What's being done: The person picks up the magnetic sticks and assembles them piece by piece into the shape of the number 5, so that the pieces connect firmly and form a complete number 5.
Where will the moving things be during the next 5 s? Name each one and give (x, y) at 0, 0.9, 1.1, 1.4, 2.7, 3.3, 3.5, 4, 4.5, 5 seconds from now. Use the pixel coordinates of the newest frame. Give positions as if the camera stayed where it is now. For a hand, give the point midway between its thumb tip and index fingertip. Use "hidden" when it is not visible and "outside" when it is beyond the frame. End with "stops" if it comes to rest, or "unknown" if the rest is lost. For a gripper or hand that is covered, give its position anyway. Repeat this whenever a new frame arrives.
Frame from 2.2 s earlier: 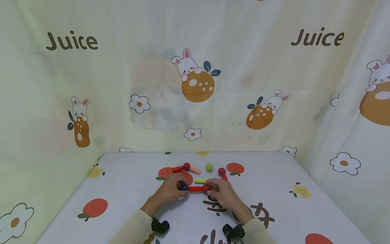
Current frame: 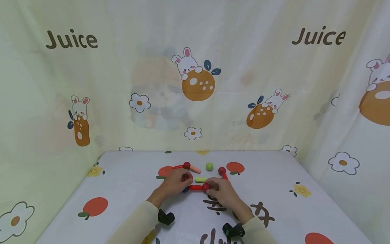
lime green magnetic stick: (200, 180) (200, 180) (202, 180) (202, 180) (200, 178) (198, 175) (195, 174) (193, 173) (188, 171) (184, 172)
left hand: (199, 177) (206, 174) (206, 175) (206, 175) (206, 177) (205, 175) (202, 173) (199, 173) (195, 170) (191, 171)

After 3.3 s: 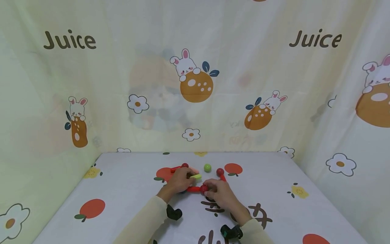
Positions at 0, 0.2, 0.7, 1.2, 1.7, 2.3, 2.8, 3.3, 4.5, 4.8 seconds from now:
lime green magnetic stick: (196, 176) (193, 175) (191, 174) (186, 172) (182, 173) (178, 180) (178, 187) (180, 191) (181, 197) (182, 198)
left hand: (203, 176) (200, 174) (197, 174) (193, 172) (189, 173) (185, 177) (185, 182) (187, 187) (188, 192) (188, 193)

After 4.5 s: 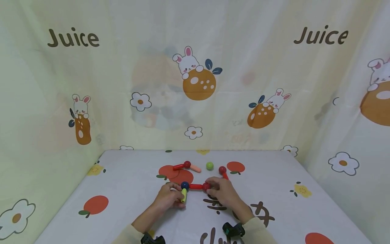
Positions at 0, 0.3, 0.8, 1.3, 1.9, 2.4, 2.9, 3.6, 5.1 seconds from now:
left hand: (190, 190) (191, 191) (190, 191) (190, 192) (190, 193) (189, 190) (189, 181) (194, 181) (193, 181)
right hand: (212, 184) (212, 184) (212, 184) (212, 184) (212, 183) (211, 183) (211, 183) (214, 183) (225, 180)

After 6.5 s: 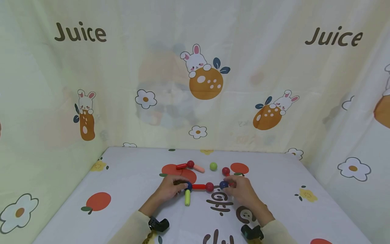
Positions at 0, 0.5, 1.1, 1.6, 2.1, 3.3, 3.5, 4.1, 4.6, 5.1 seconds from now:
dark blue magnetic ball: (224, 184) (223, 186) (217, 188) (210, 192) (204, 195) (189, 204) stops
right hand: (229, 183) (229, 183) (222, 187) (214, 189) (209, 192) (195, 201) stops

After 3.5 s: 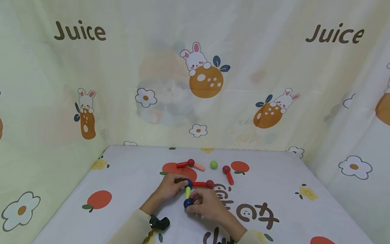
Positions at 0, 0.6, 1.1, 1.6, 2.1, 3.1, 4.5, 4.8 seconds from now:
right hand: (194, 201) (194, 202) (194, 202) (195, 202) (196, 199) (205, 182) (233, 167) (235, 169)

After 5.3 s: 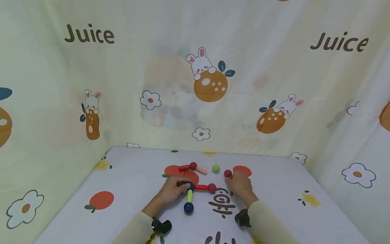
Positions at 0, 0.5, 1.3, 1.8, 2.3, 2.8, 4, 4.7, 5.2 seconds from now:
red magnetic stick: hidden hidden hidden hidden (229, 175) (225, 175) (219, 180) (212, 188) (209, 192)
red magnetic ball: (228, 174) (227, 174) (210, 174) stops
right hand: (235, 179) (234, 177) (233, 179) (233, 178) (230, 176) (226, 174) (219, 178) (214, 186) (211, 190)

